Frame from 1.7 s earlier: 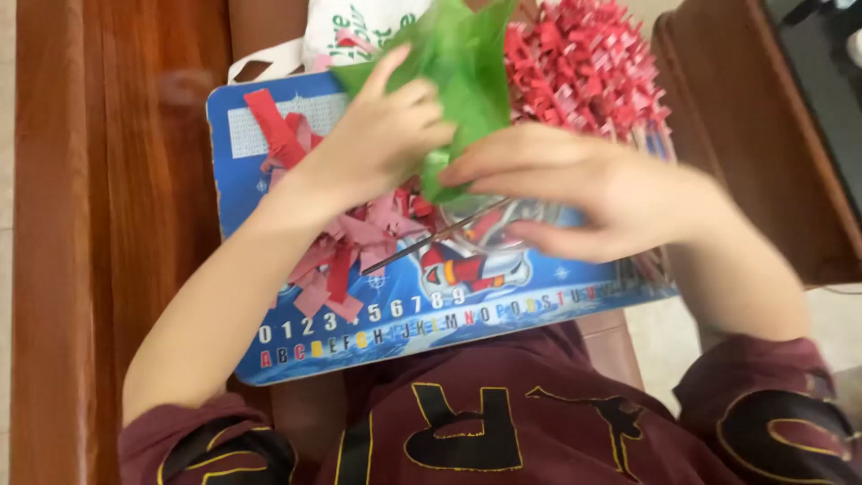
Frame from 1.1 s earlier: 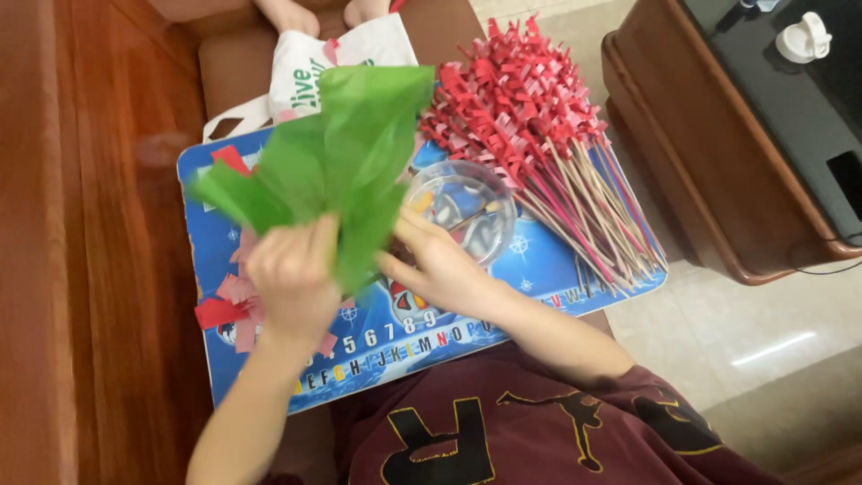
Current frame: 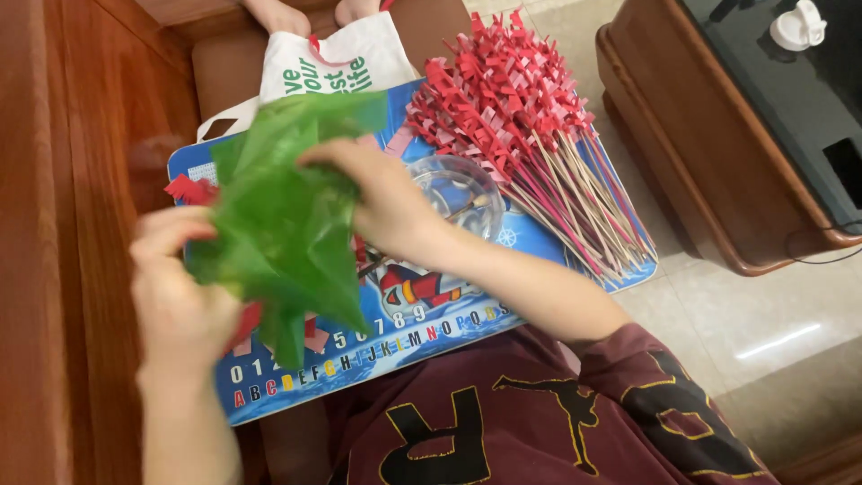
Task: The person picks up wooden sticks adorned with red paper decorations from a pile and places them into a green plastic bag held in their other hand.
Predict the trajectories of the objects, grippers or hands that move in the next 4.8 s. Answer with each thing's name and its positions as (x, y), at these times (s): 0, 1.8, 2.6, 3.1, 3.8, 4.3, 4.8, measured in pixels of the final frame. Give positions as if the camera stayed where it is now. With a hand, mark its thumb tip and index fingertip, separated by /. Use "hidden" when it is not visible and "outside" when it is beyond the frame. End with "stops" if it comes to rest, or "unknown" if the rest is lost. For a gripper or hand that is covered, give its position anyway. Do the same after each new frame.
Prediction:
green plastic bag: (285, 216) (257, 156) (278, 168) (284, 164) (255, 180) (217, 220) (224, 180)
small bunch of red paper-decorated sticks: hidden hidden (523, 121) (553, 111) (377, 93) (348, 104) (244, 141)
left hand: (253, 239)/(198, 224) (104, 209)/(39, 196) (172, 201)/(182, 181) (165, 200)/(179, 181) (138, 190)/(137, 154) (56, 194)/(89, 204) unknown
right hand: (322, 201)/(304, 158) (531, 14)/(514, 20) (536, 151)/(552, 149) (559, 145)/(570, 145) (360, 109)/(334, 102) (274, 155)/(241, 159) (322, 134)/(292, 118)

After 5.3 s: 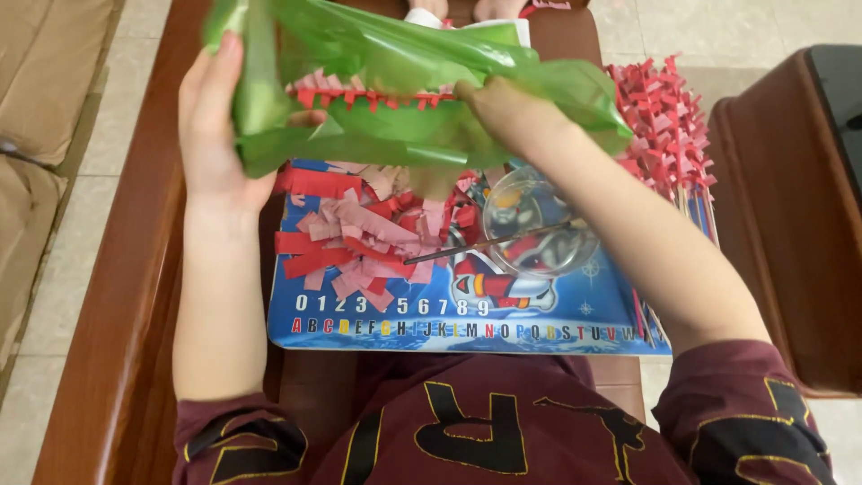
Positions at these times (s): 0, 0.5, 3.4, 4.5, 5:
green plastic bag: (418, 88) (465, 115) (429, 161) (406, 176) (399, 176)
small bunch of red paper-decorated sticks: (411, 96) (463, 104) hidden hidden hidden
left hand: (226, 38)/(267, 26) (364, 141)/(335, 71) (237, 162)/(207, 155) unknown
right hand: (473, 100)/(458, 86) (509, 101)/(493, 79) (474, 188)/(453, 164) (437, 253)/(402, 222) (509, 343)/(485, 328)

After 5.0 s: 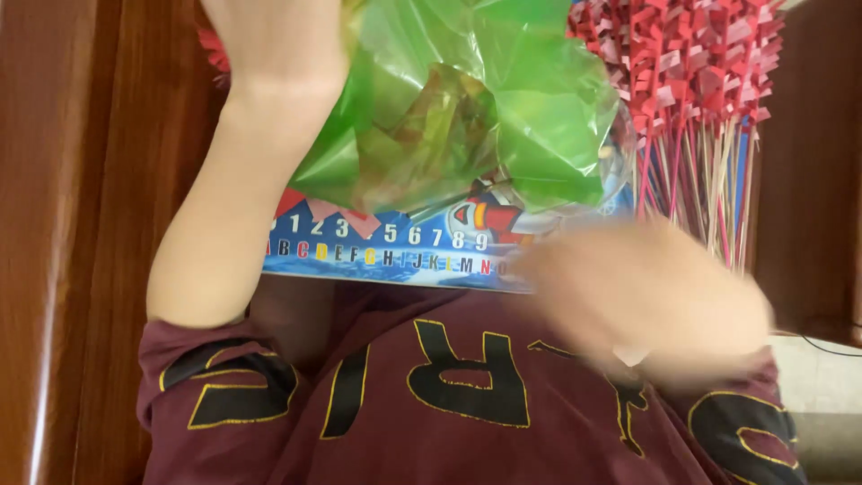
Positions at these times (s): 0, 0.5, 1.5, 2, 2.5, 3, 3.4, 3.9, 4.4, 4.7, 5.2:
green plastic bag: (446, 77) (435, 76) (455, 62) (460, 79) (478, 42) (426, 71) (456, 67) (480, 69) (475, 61) (484, 50) (477, 71)
small bunch of red paper-decorated sticks: hidden hidden outside (472, 4) hidden hidden hidden hidden hidden hidden hidden
pink stick with red paper decorations: hidden hidden (709, 137) (608, 155) (451, 49) (426, 86) (465, 92) (515, 97) hidden hidden hidden
wooden stick with red paper decorations: hidden hidden hidden hidden hidden hidden (699, 132) (750, 129) (487, 99) (466, 47) (476, 68)
right hand: (565, 303)/(539, 284) (559, 29)/(572, 1) (711, 177)/(726, 181) (725, 221)/(720, 198) (487, 110)/(489, 92) (660, 148)/(687, 137) (695, 163)/(703, 162) (747, 190)/(760, 188) (548, 146)/(552, 137) (500, 88)/(498, 76) (548, 86)/(578, 83)

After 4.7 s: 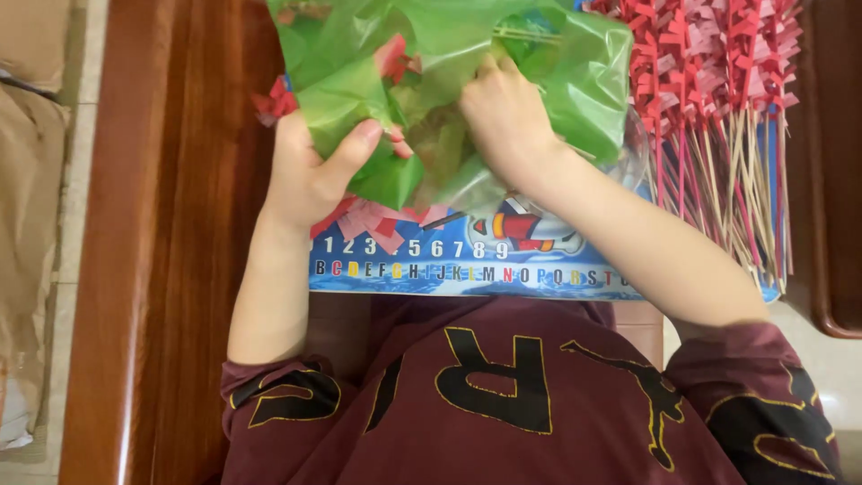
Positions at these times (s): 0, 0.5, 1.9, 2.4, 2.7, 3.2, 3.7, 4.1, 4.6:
green plastic bag: (444, 88) (439, 107) (461, 96) (459, 83) (463, 87) (470, 93) (433, 114) (433, 103) (456, 76)
wooden stick with red paper decorations: (451, 78) (464, 95) hidden hidden hidden hidden hidden hidden hidden
pair of red paper-decorated sticks: hidden hidden (753, 133) (753, 133) (753, 133) (797, 110) (547, 150) (458, 106) (466, 74)
left hand: (372, 129)/(392, 123) (360, 121)/(382, 86) (349, 113)/(362, 117) (343, 115)/(356, 123) (347, 113)/(359, 122) (351, 110)/(365, 117) (342, 86)/(352, 56) (347, 92)/(365, 61) (369, 105)/(380, 78)
right hand: (490, 110)/(486, 99) (535, 102)/(564, 95) (740, 167)/(748, 170) (724, 168)/(734, 174) (719, 174)/(730, 176) (783, 160)/(786, 164) (685, 208)/(693, 196) (540, 132)/(554, 123) (528, 122)/(524, 103)

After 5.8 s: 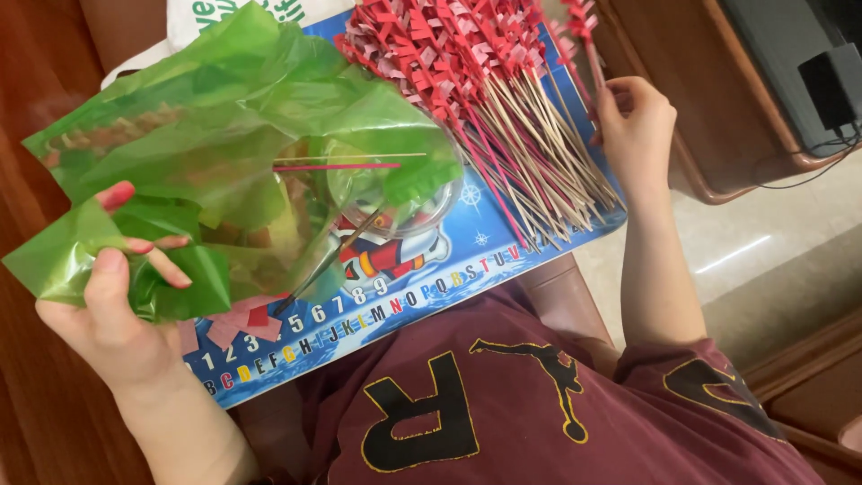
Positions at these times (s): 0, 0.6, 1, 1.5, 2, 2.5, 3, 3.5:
green plastic bag: (236, 168) (229, 176) (221, 185) (212, 200) (251, 176) (305, 135) (272, 158) (271, 161)
pair of red paper-decorated sticks: (276, 166) (279, 175) (231, 212) (225, 224) (233, 221) (289, 174) hidden hidden
pink stick with red paper decorations: (590, 47) (538, 96) (371, 156) (279, 177) (300, 146) hidden hidden hidden
left hand: (115, 260)/(141, 246) (83, 236)/(89, 217) (89, 233)/(115, 228) (101, 236)/(113, 213) (75, 241)/(95, 227) (131, 240)/(39, 227) (298, 226)/(287, 214) (238, 190)/(224, 182)
right hand: (601, 89)/(597, 91) (591, 152)/(590, 142) (476, 167)/(460, 149) (320, 181)/(306, 171) (321, 150)/(321, 123) (298, 134)/(306, 116) (314, 118)/(308, 99) (336, 129)/(325, 124)

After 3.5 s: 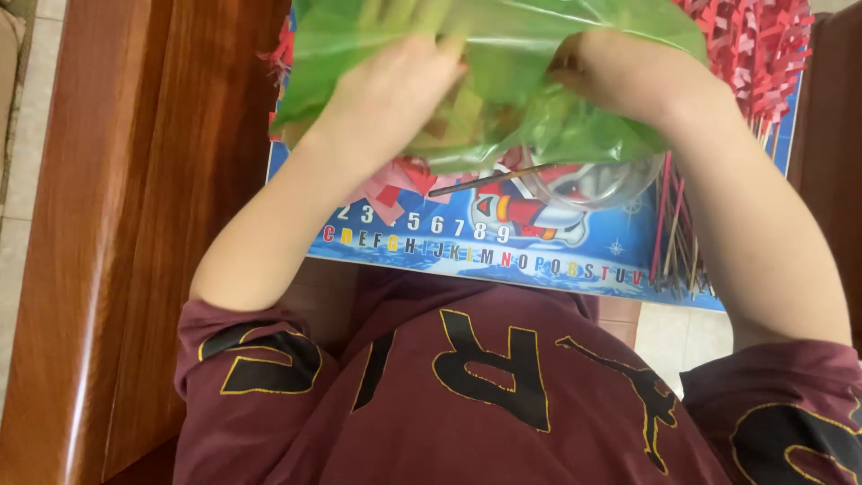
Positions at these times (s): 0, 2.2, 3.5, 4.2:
green plastic bag: (492, 74) (449, 40) (460, 60) (435, 80)
wooden stick with red paper decorations: hidden hidden (725, 105) (455, 34)
left hand: (463, 82)/(450, 67) (363, 5)/(365, 6) (347, 9)/outside (330, 22)/(330, 10)

